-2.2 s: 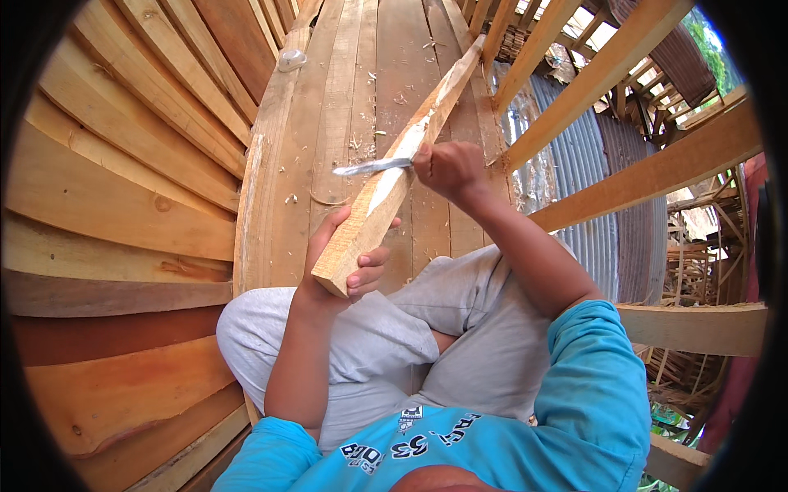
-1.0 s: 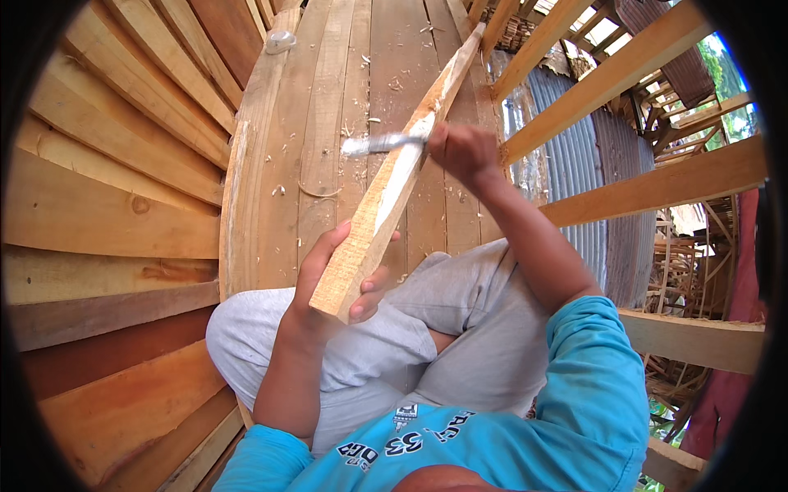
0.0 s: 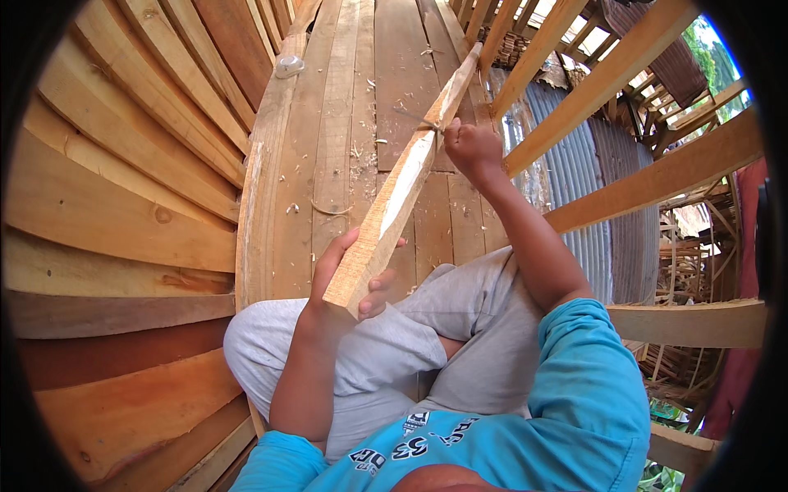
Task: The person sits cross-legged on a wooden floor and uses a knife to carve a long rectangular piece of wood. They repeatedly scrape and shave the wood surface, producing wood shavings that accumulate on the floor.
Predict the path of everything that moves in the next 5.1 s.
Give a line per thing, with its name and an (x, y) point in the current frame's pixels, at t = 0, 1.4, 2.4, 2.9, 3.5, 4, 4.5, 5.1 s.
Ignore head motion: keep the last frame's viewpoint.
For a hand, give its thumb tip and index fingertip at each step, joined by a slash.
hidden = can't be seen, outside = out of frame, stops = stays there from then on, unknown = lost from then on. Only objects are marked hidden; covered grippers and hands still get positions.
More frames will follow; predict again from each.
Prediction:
long wooden stick: (406, 180) (418, 163) (420, 171) (410, 168) (419, 171) stops
metal carving knife: (433, 125) (429, 140) (436, 141) (416, 139) (444, 126) (422, 133) (504, 112) (458, 132)
left hand: (351, 229)/(405, 244) (352, 218)/(391, 224) (358, 222)/(401, 233) (357, 222)/(402, 235) (362, 228)/(406, 243) (358, 228)/(400, 243) (354, 227)/(397, 242) (338, 218)/(407, 233)
right hand: (453, 123)/(459, 145) (449, 129)/(455, 152) (443, 136)/(455, 158) (436, 136)/(446, 153) (459, 132)/(460, 142) (430, 141)/(441, 168) (499, 107)/(506, 134) (460, 144)/(455, 145)

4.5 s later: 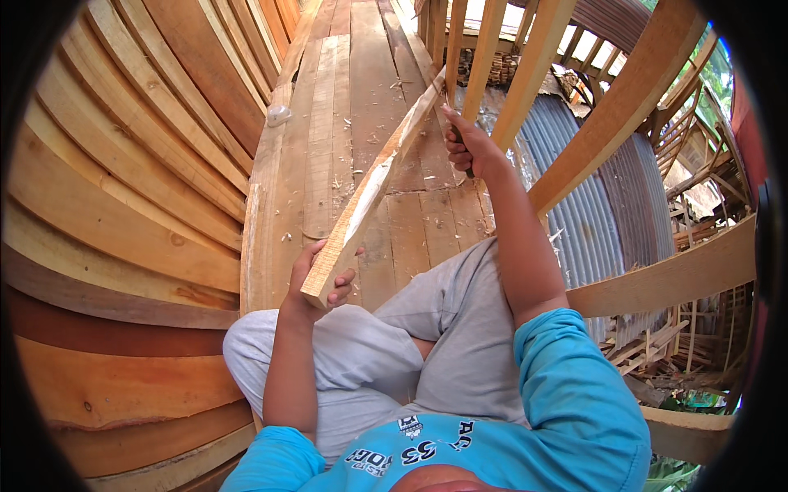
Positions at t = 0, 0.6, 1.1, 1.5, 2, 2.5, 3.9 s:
long wooden stick: (373, 184) (371, 185) (361, 189) (363, 188) (364, 190) (370, 187) (402, 156)
metal carving knife: (452, 123) (410, 149) (349, 216) (400, 148) (373, 177) (400, 158) (374, 168)
left hand: (324, 240)/(363, 250) (308, 232)/(368, 240) (313, 232)/(360, 241) (322, 232)/(367, 240) (329, 229)/(371, 239) (332, 231)/(372, 241) (319, 234)/(359, 248)
right hand: (446, 119)/(458, 142) (411, 159)/(412, 161) (367, 201)/(385, 222) (418, 147)/(428, 166) (392, 158)/(406, 177) (411, 151)/(424, 171) (381, 160)/(393, 178)

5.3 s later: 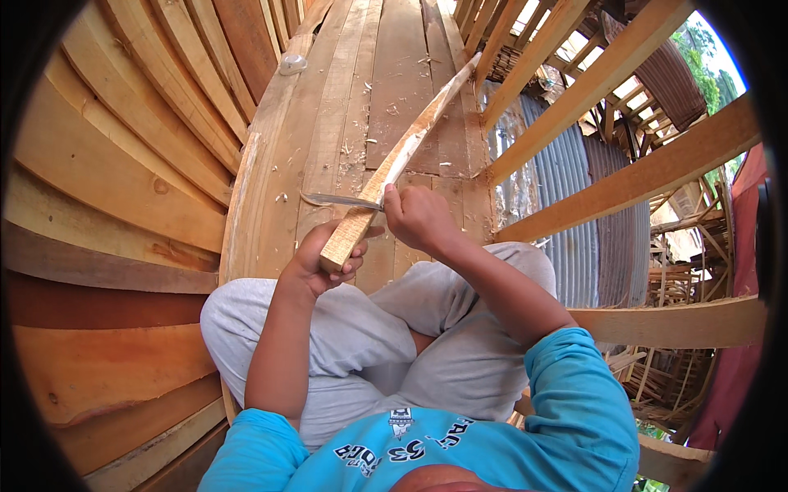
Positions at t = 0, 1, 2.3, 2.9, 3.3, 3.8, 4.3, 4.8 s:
metal carving knife: (366, 204) (426, 148) (412, 160) (384, 177) (383, 172) (388, 164) (408, 162) (376, 180)
left hand: (345, 216)/(375, 231) (359, 217)/(386, 230) (359, 225)/(382, 234) (344, 224)/(367, 235) (337, 226)/(363, 236) (339, 212)/(369, 231) (350, 204)/(376, 220) (340, 203)/(381, 222)
right hand: (390, 187)/(406, 213) (442, 148)/(445, 162) (426, 159)/(434, 175) (407, 172)/(416, 190) (414, 165)/(421, 183) (407, 157)/(424, 179) (419, 160)/(424, 183) (405, 171)/(416, 189)

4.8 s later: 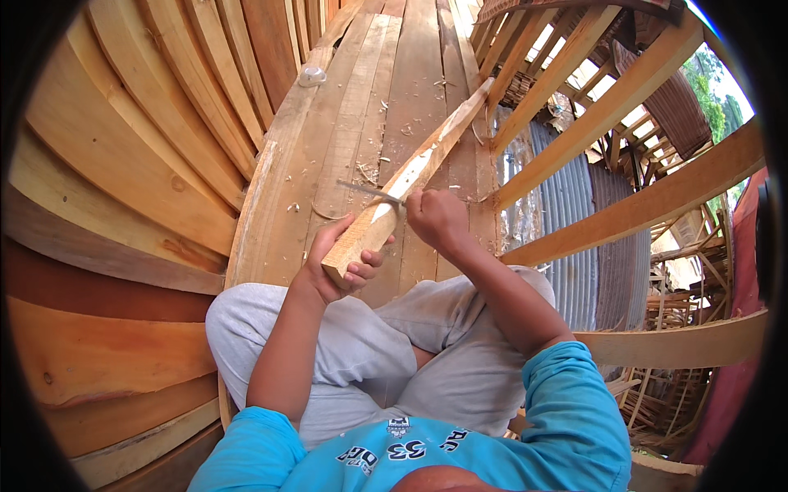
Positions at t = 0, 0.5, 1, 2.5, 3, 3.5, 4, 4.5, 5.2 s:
metal carving knife: (392, 198) (424, 176) (387, 203) (392, 189) (443, 161) (434, 157) (416, 161) (423, 161) (449, 146)
right hand: (420, 192)/(429, 210) (442, 170)/(446, 188) (430, 176)/(440, 199) (431, 168)/(438, 190) (452, 153)/(459, 180) (443, 161)/(454, 187) (422, 169)/(443, 198) (426, 161)/(451, 186) (457, 153)/(474, 183)

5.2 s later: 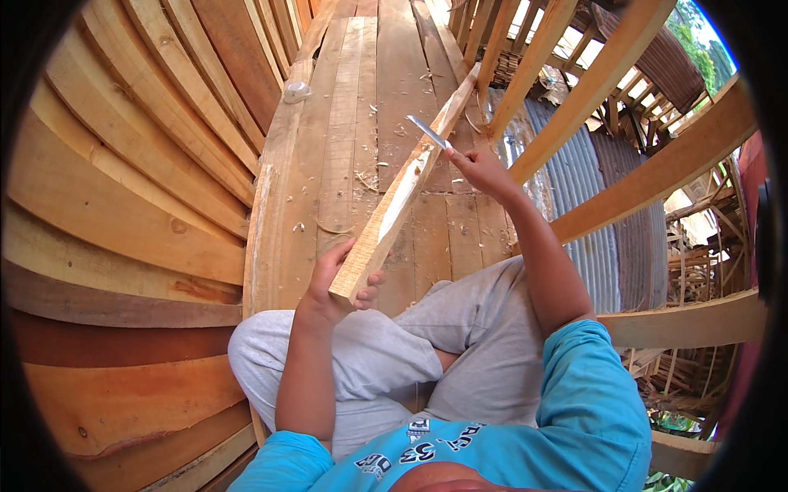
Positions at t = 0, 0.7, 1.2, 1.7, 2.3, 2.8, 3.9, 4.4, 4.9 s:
metal carving knife: (441, 143) (436, 159) (409, 162) (422, 166) (417, 159) (427, 162) (422, 152) (473, 148) (456, 136)
right hand: (450, 148)/(472, 175) (450, 161)/(452, 170) (414, 168)/(432, 193) (418, 161)/(442, 182) (422, 161)/(441, 193) (423, 166)/(450, 192) (433, 154)/(445, 184) (474, 154)/(490, 172) (465, 153)/(469, 152)

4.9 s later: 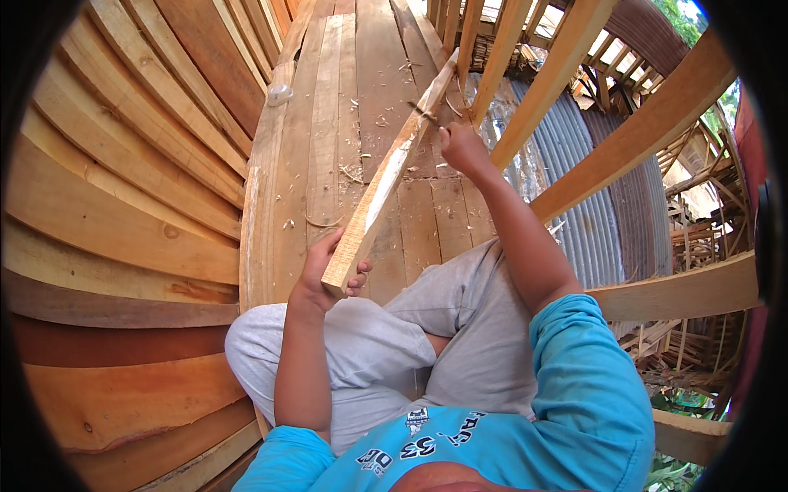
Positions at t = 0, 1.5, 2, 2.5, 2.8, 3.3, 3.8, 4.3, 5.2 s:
long wooden stick: (390, 169) (373, 173) (383, 172) (389, 167) (390, 165) (395, 166) (393, 147) (384, 150) (380, 162)
metal carving knife: (433, 121) (390, 164) (374, 198) (380, 189) (375, 193) (386, 197) (379, 182) (354, 206) (354, 204)
left hand: (340, 227)/(365, 234) (330, 223)/(372, 229) (346, 233)/(369, 235) (346, 223)/(369, 227) (345, 224)/(370, 228) (360, 231)/(388, 237) (349, 216)/(375, 224) (337, 215)/(362, 223) (341, 222)/(365, 233)
right hand: (444, 137)/(448, 135) (411, 158)/(419, 177) (403, 171)/(418, 188) (400, 175)/(413, 193) (399, 175)/(413, 193) (404, 199)/(417, 200) (396, 183)/(408, 195) (378, 176)/(395, 199) (384, 176)/(399, 197)

